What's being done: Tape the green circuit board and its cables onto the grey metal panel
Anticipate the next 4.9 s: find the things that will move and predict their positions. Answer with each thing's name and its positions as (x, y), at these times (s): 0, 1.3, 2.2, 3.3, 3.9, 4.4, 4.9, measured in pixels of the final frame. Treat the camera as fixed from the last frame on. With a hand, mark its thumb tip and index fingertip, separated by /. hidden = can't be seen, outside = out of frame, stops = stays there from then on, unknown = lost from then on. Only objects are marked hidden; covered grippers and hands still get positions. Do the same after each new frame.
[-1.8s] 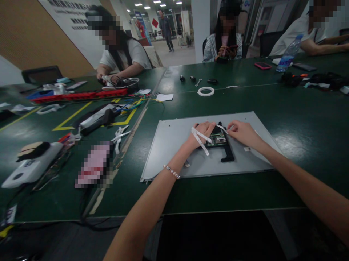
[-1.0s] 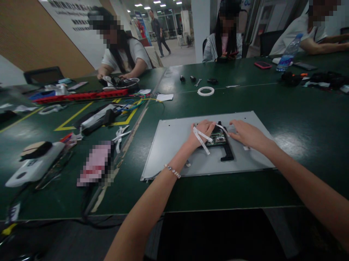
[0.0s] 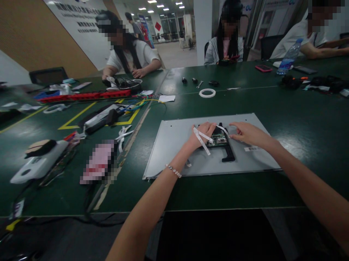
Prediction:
white tape strip: (205, 136) (214, 128) (227, 148) (229, 147) (228, 147) (230, 150) (230, 150)
white tape strip: (202, 142) (185, 136) (205, 150) (204, 153) (204, 155) (196, 142) (196, 141)
left hand: (215, 125)/(217, 125) (204, 110)/(215, 128) (222, 150)/(220, 155) (220, 153)/(214, 157) (219, 153)/(220, 158) (214, 125)/(217, 129) (207, 123)/(211, 126)
right hand: (231, 136)/(229, 125) (224, 133)/(225, 136) (235, 146)/(238, 151) (240, 145)/(247, 147) (238, 145)/(241, 151) (224, 133)/(221, 135) (213, 153)/(206, 152)

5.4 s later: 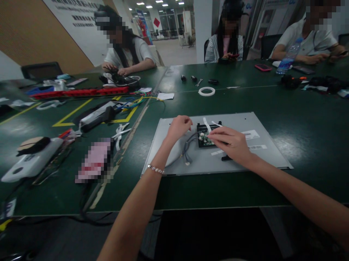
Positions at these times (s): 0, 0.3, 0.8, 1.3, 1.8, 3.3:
white tape strip: (207, 125) (196, 129) (192, 140) stops
left hand: (190, 123)/(193, 126) (185, 119)/(188, 122) (190, 137)/(193, 136) (191, 141)/(193, 136) (191, 142)/(193, 136) (196, 145)/(194, 132)
right hand: (215, 141)/(207, 139) (205, 141)/(196, 137) (198, 149)/(192, 150) (193, 160)/(190, 151) (193, 167)/(192, 154) (201, 155)/(195, 150)

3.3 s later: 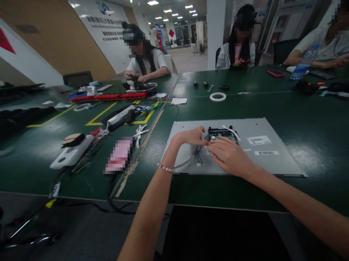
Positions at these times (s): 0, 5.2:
left hand: (207, 145)/(206, 134) (202, 131)/(199, 129)

